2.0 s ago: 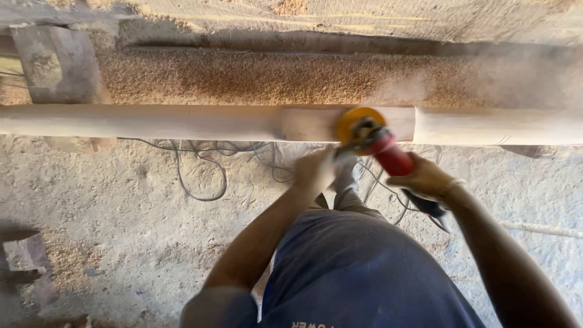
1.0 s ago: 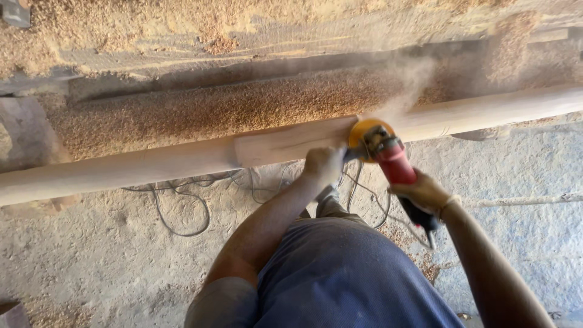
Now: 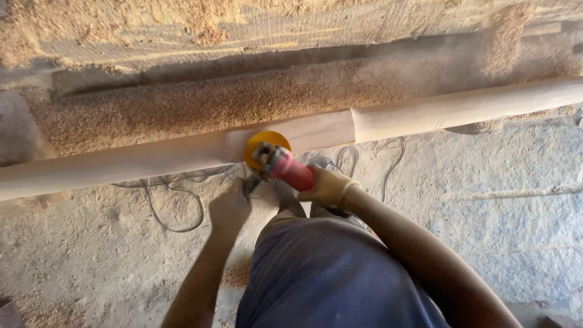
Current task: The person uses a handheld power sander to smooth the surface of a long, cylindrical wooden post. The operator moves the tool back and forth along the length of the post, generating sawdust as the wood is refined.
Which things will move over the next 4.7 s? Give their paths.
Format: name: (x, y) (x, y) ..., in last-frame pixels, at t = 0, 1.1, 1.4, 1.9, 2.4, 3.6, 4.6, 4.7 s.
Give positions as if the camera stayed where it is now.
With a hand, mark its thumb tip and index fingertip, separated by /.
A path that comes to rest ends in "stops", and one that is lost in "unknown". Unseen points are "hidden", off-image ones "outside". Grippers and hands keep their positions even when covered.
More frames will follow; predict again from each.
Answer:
red angle grinder with yellow sanding disc: (284, 167) (436, 206) (416, 208) (378, 187) (277, 147) (370, 147) (361, 158) (374, 159)
long turned wooden post: (293, 136) (293, 136) (274, 125) (278, 122) (277, 131) stops
left hand: (249, 190)/(245, 184) (254, 151)/(252, 148) (207, 140)/(214, 139) (214, 137)/(228, 146) (245, 179)/(229, 161) (322, 151)/(318, 144) (318, 154)/(312, 150) (332, 157)/(325, 150)
right hand: (300, 199)/(307, 173) (416, 232)/(414, 226) (397, 231)/(388, 230) (364, 223)/(374, 215) (293, 184)/(300, 156) (374, 164)/(383, 162) (359, 193)/(369, 170) (370, 196)/(381, 173)

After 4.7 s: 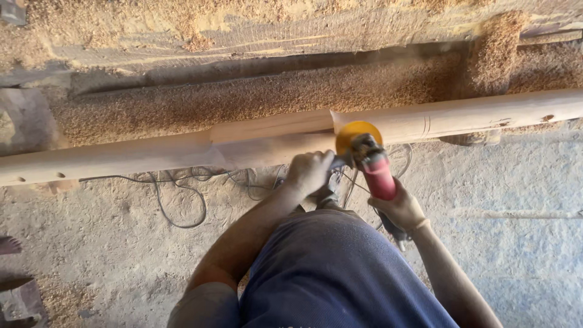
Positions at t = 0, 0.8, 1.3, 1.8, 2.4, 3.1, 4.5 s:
red angle grinder with yellow sanding disc: (374, 167) (373, 171) (376, 158) (374, 159) (376, 173) (463, 165) (375, 137)
left hand: (332, 164)/(325, 157) (335, 173)/(326, 161) (332, 169)/(327, 155) (329, 167)/(326, 154) (337, 172)/(332, 162) (418, 140)/(411, 145) (235, 192)/(231, 185)
right hand: (369, 204)/(382, 182) (369, 205)/(380, 180) (376, 190)/(383, 167) (374, 191)/(384, 167) (375, 202)/(389, 176) (443, 184)/(454, 179) (367, 160)/(381, 149)

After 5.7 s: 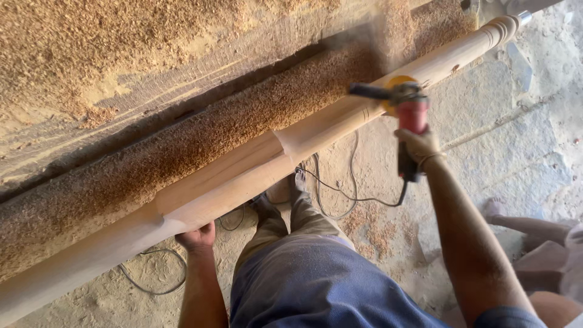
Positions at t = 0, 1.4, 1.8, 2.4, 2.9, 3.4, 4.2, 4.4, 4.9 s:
red angle grinder with yellow sanding disc: (411, 111) (419, 122) (381, 158) (236, 187) (248, 181) (315, 149) (264, 191) (265, 209) (322, 190)
long turned wooden post: (225, 181) (229, 181) (237, 177) (266, 203) stops
left hand: (170, 214)/(183, 200) (178, 217)/(183, 195) (188, 222)/(208, 205) (216, 227)/(197, 216) (225, 209)/(215, 206) (274, 167)/(273, 163) (236, 222)/(230, 219) (241, 241)/(229, 236) (284, 209)/(279, 206)
right hand: (395, 136)/(409, 128) (409, 138)/(412, 135) (376, 182)/(377, 175) (256, 213)/(250, 175) (266, 206)/(261, 173) (323, 179)/(325, 152) (282, 216)/(280, 187) (279, 219)/(283, 204) (332, 197)/(335, 187)

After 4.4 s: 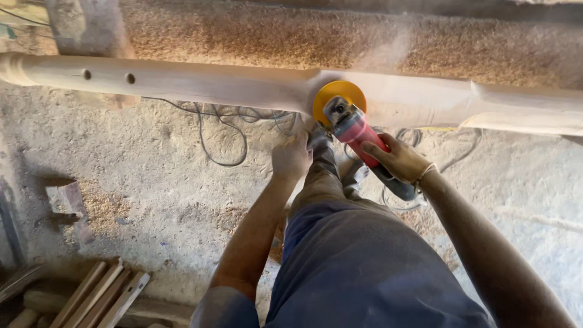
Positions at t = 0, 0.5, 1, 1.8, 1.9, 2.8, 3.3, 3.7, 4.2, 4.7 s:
red angle grinder with yellow sanding disc: (354, 131) (421, 152) (472, 149) (381, 149) (402, 151) (317, 124) (393, 129) (469, 144) (369, 108) (440, 132)
left hand: (312, 148)/(305, 135) (369, 146)/(366, 139) (413, 124)/(414, 121) (336, 159)/(331, 149) (357, 154)/(351, 145) (279, 140)/(275, 135) (340, 134)/(341, 127) (413, 117)/(410, 116) (326, 119)/(323, 115) (383, 124)/(381, 117)
right hand: (365, 145)/(373, 139) (430, 163)/(433, 160) (479, 157)/(465, 159) (385, 169)/(395, 164) (406, 171)/(414, 166) (321, 143)/(336, 137) (394, 147)/(404, 144) (468, 157)/(466, 158) (377, 125)/(387, 124) (444, 145)/(446, 147)

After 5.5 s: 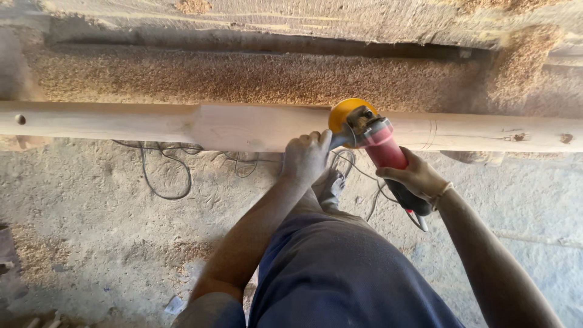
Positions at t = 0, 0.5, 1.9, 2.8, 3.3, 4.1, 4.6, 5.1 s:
red angle grinder with yellow sanding disc: (379, 141) (413, 169) (494, 187) (420, 149) (554, 186) (471, 172) (491, 246) (479, 254)
left hand: (326, 148)/(321, 140) (360, 157)/(360, 152) (454, 152)/(443, 156) (367, 147)/(369, 141) (498, 151)/(496, 151) (425, 148)/(425, 142) (430, 182)/(435, 162) (259, 209)/(251, 199)
right hand: (378, 176)/(386, 158) (402, 198)/(414, 186) (495, 198)/(490, 195) (428, 162)/(425, 171) (570, 190)/(537, 208) (457, 209)/(469, 191) (461, 258)/(460, 255) (441, 252)/(430, 248)

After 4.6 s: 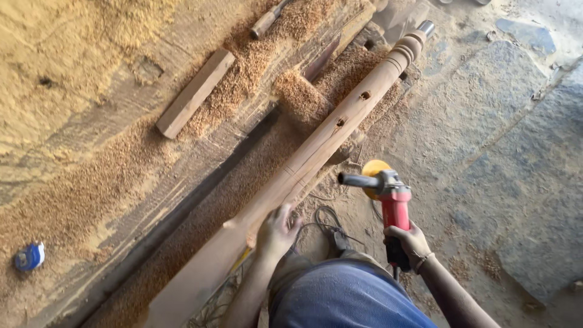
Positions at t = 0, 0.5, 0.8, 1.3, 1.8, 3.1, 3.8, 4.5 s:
red angle grinder with yellow sanding disc: (394, 200) (395, 212) (350, 209) (335, 216) (310, 244) (374, 135) (371, 139) (357, 158)
left hand: (301, 219)/(292, 205) outside outside outside outside (344, 144)/(332, 135) (347, 146)/(332, 140) (334, 165)/(319, 156)
right hand: (387, 230)/(391, 224) (379, 236)/(374, 240) (347, 259)/(346, 264) (340, 243)/(341, 247) (326, 277)/(326, 253) (384, 164)/(386, 150) (385, 164)/(384, 153) (365, 183)/(367, 169)

